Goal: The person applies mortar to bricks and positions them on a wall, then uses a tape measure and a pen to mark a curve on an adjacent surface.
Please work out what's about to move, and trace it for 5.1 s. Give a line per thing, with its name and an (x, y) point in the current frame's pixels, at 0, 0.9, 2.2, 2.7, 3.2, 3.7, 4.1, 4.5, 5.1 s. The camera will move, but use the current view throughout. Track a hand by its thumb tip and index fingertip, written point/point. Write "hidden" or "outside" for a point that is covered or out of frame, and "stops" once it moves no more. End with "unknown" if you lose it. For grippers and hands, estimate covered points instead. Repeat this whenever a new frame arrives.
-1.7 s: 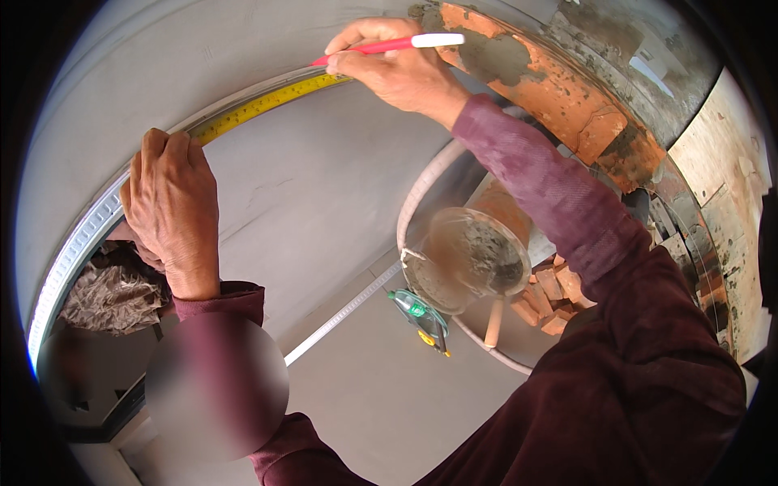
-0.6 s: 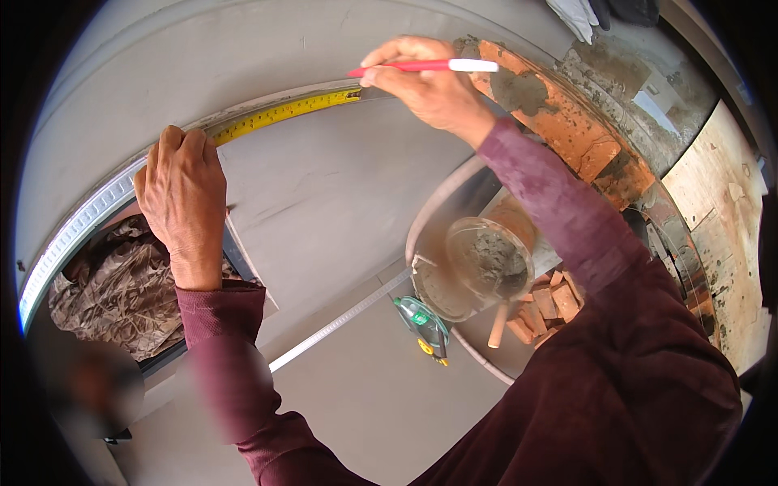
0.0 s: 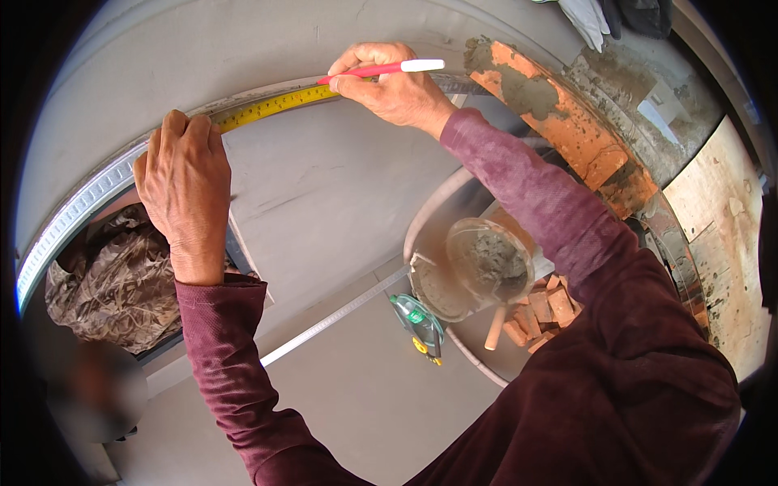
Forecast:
yellow tape measure: (261, 109) (267, 103) (457, 339) (398, 307) (284, 196) (230, 106) (251, 87) (242, 95) (207, 113)
red pen with white cap: (382, 69) (389, 70) (381, 81) (381, 77) (429, 46) (530, 96) (510, 71) (454, 45) (338, 69)
left hand: (209, 124)/(200, 135) (213, 120)/(203, 130) (408, 337)/(401, 334) (339, 312)/(330, 308) (215, 209)/(208, 214) (156, 131)/(150, 134) (166, 123)/(160, 128) (162, 128)/(157, 133) (157, 132)/(154, 141)
right hand: (335, 85)/(339, 81) (345, 72)/(345, 72) (336, 83)/(335, 78) (335, 82)/(334, 77) (376, 46)/(375, 44) (489, 87)/(484, 84) (453, 68)/(450, 65) (390, 47)/(391, 49) (288, 87)/(288, 80)

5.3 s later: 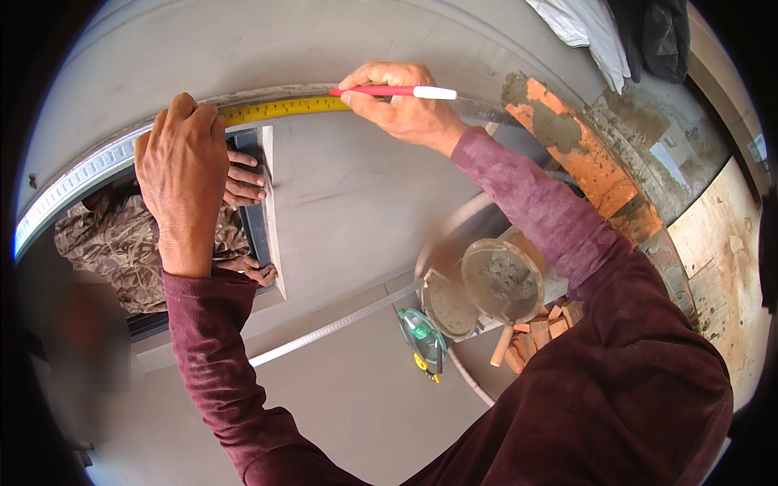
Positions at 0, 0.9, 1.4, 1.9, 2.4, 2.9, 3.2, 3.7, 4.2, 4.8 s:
yellow tape measure: (265, 111) (251, 121) (255, 120) (245, 125) (203, 135) (205, 132) (205, 133) (198, 131) stops
red pen with white cap: (393, 91) (367, 96) (367, 99) (438, 66) (513, 116) (476, 106) (426, 76) (322, 92) stops
left hand: (209, 116)/(204, 125) (207, 127)/(200, 134) (207, 128)/(205, 135) (174, 138)/(171, 144) (134, 157)/(129, 159) (138, 150)/(134, 155) (141, 149)/(136, 154) (149, 146)/(143, 153) stops
right hand: (347, 98)/(346, 92) (314, 106)/(314, 100) (316, 104)/(314, 100) (374, 69)/(372, 61) (470, 109)/(467, 104) (428, 102)/(426, 99) (374, 75)/(371, 73) (273, 103)/(272, 98) stops

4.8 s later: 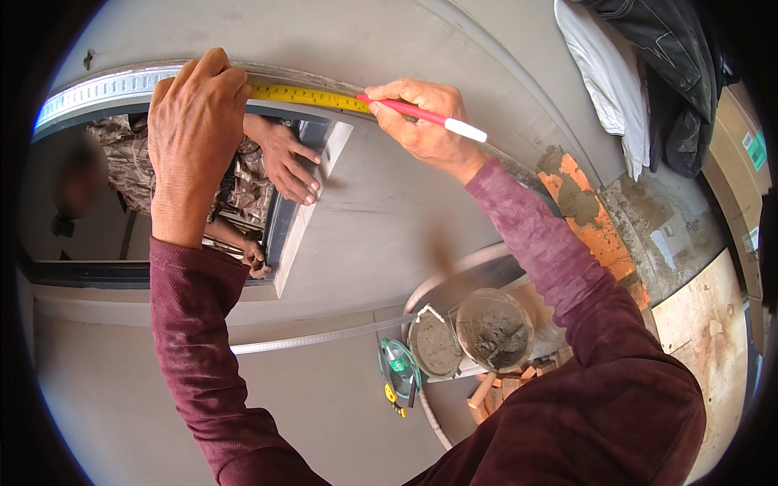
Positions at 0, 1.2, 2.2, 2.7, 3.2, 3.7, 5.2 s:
yellow tape measure: (292, 95) (285, 94) (247, 86) (245, 84) (230, 81) (227, 82) (245, 85)
red pen with white cap: (422, 114) (398, 110) (527, 138) (439, 84) (364, 82) (362, 84) (324, 10)
left hand: (241, 83)/(230, 88) (245, 82)/(233, 87) (167, 84)/(159, 81) (172, 81)/(162, 81) (178, 77)/(167, 77) stops
right hand: (378, 105)/(376, 100) (352, 100)/(352, 93) (483, 124)/(482, 115) (383, 76)/(380, 71) (314, 79)/(311, 77) (316, 82)/(312, 78) (262, 24)/(262, 22)

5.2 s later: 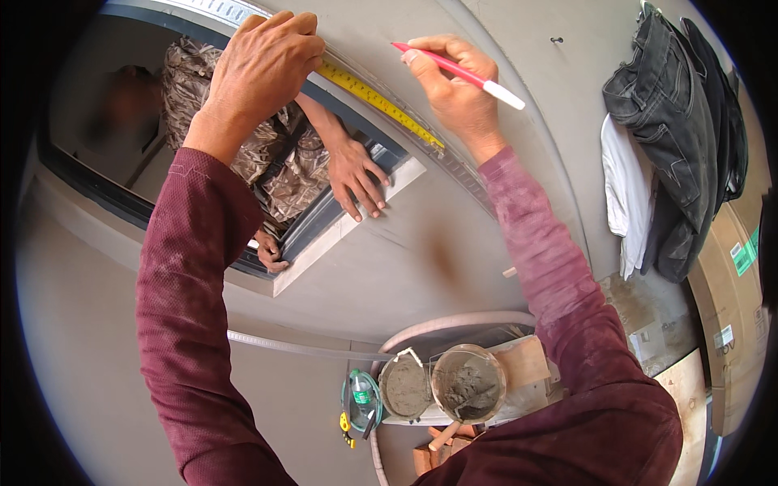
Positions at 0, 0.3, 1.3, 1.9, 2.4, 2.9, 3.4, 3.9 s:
yellow tape measure: (367, 95) (366, 96) (317, 64) (301, 55) (305, 57) (300, 60) (309, 63) (254, 43)
red pen with white cap: (461, 73) (455, 80) (500, 111) (412, 93) (416, 95) (409, 98) (423, 96) (455, 89)
left hand: (316, 54)/(303, 53) (316, 56)/(302, 55) (252, 28)/(245, 22) (259, 27)/(251, 24) (256, 35)/(246, 39) (255, 32)/(244, 31) (255, 32)/(244, 30) (192, 19)/(186, 17)
right hand: (413, 57)/(410, 54) (411, 64)/(408, 58) (461, 91)/(459, 89) (372, 77)/(371, 71) (378, 84)/(375, 77) (372, 86)/(369, 80) (386, 74)/(387, 71) (412, 70)/(413, 67)

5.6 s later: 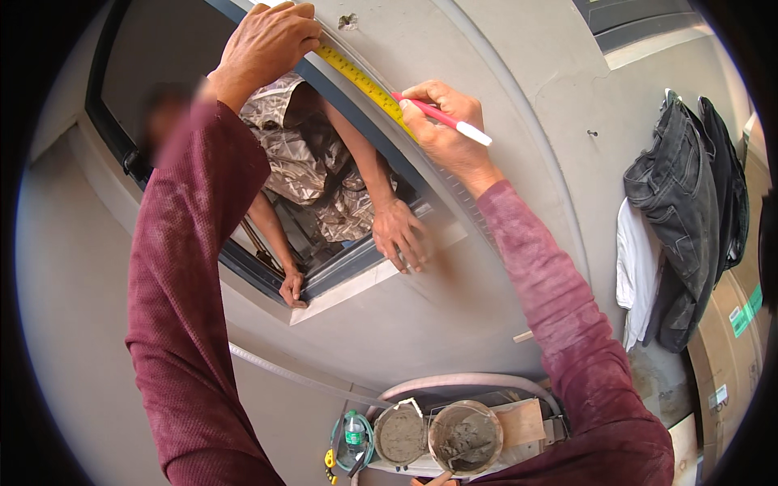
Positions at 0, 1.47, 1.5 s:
yellow tape measure: (353, 74) (400, 480) (396, 484)
red pen with white cap: (441, 117) (497, 159) (503, 161)
left hand: (316, 39)/(309, 34) outside outside
right hand: (410, 104)/(408, 100) (482, 148)/(464, 139) (490, 152)/(472, 143)

